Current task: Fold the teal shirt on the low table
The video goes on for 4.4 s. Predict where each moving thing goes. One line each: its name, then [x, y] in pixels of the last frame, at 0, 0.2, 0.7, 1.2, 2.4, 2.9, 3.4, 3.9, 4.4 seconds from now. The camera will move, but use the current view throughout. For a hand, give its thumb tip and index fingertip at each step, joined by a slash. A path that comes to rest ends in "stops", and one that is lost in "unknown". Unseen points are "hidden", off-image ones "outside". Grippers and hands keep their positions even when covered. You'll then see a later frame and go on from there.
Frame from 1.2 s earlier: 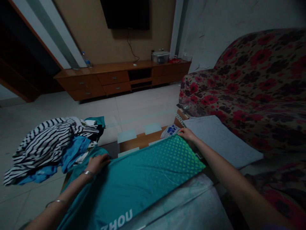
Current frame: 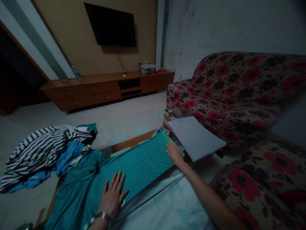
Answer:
teal shirt with white lettering: [125, 174] [122, 179] [132, 183] [118, 203] [94, 229] [99, 220] [106, 212] [112, 207] [113, 202]
left hand: [127, 190]/[125, 176] [125, 191]/[124, 177] [130, 203]/[127, 185] outside/[107, 222] outside outside outside stops
right hand: [167, 152]/[165, 145] [169, 149]/[169, 143] [160, 155]/[159, 148] [122, 178]/[121, 171] outside outside outside [81, 189]/[84, 187] [86, 164]/[92, 165]

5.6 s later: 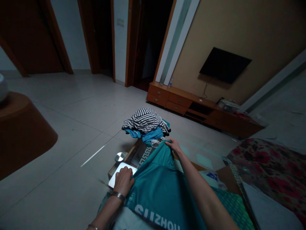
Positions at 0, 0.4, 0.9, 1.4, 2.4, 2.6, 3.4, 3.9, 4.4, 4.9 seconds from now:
teal shirt with white lettering: [178, 197] [179, 199] [182, 200] [182, 201] [182, 200] [183, 201] [183, 202] [183, 202] [182, 200] [182, 198]
left hand: [131, 177]/[131, 177] [128, 175]/[128, 169] [175, 187]/[175, 175] [177, 188]/[177, 175] [177, 189]/[178, 177] [177, 189]/[178, 177] [178, 191]/[178, 177] [177, 191]/[177, 177] [178, 191]/[177, 177] [159, 169]/[157, 160]
right hand: [165, 142]/[165, 142] [172, 147]/[171, 148] [170, 155]/[169, 153] [177, 160]/[175, 158] [175, 152]/[175, 152] [174, 151]/[172, 150] [174, 155]/[171, 155] [167, 153]/[167, 147] [169, 137]/[168, 135] [174, 155]/[174, 154]

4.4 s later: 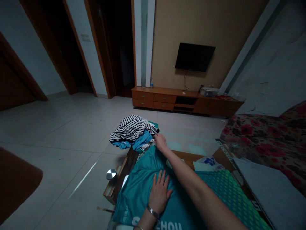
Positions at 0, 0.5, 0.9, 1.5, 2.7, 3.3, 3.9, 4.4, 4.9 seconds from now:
teal shirt with white lettering: [178, 198] [179, 196] [178, 194] [188, 188] [181, 194] [191, 196] [191, 198] [191, 198] [191, 202]
left hand: [173, 190]/[170, 176] [151, 174]/[148, 165] [148, 159]/[148, 155] [150, 144]/[148, 144] [150, 189]/[156, 175] unknown
right hand: [155, 139]/[154, 138] [165, 155]/[165, 154] [168, 152]/[169, 150] [164, 162]/[163, 156] [157, 150]/[155, 148] [161, 218]/[155, 215] [172, 177]/[170, 172] [167, 189]/[168, 175] [151, 218]/[150, 210]

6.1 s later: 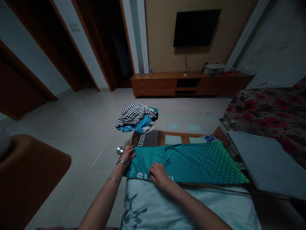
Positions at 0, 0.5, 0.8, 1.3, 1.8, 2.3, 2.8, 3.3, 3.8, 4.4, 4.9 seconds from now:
teal shirt with white lettering: [182, 164] [181, 164] [182, 165] [181, 164] [180, 164] [177, 161] [177, 161] [176, 162] [176, 160] [174, 159] [174, 158]
left hand: [134, 149]/[134, 145] [133, 150]/[133, 146] [133, 150]/[133, 147] [132, 150]/[132, 148] [134, 152]/[132, 146] [159, 160]/[160, 151] [163, 167]/[165, 157] [154, 155]/[152, 147] [164, 154]/[164, 146] [167, 155]/[167, 147] [166, 154]/[164, 145]
right hand: [151, 177]/[150, 175] [152, 178]/[151, 176] [151, 179]/[149, 176] [152, 176]/[150, 175] [153, 168]/[153, 167] [165, 146]/[163, 143] [164, 144]/[161, 141] [160, 149]/[160, 144] [181, 145]/[178, 143] [181, 139]/[181, 139] [205, 144]/[206, 139]

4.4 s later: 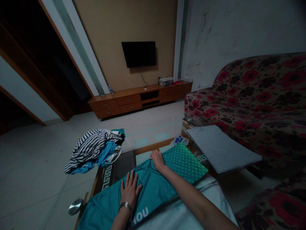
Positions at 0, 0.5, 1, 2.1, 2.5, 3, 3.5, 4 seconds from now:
teal shirt with white lettering: [148, 185] [148, 184] [147, 188] [147, 190] [150, 192] [154, 188] [153, 193] [151, 194]
left hand: [139, 184]/[138, 174] [137, 185]/[134, 173] [139, 186]/[135, 174] [138, 188]/[134, 175] [143, 186]/[139, 175] [151, 179]/[144, 170] [149, 180]/[142, 172] [91, 223]/[78, 223]
right hand: [151, 157]/[151, 157] [173, 153]/[173, 148] [183, 149]/[181, 145] [176, 153]/[176, 149] [187, 157]/[190, 151] [190, 160]/[192, 159] [189, 160]/[190, 162] [188, 164]/[189, 164]

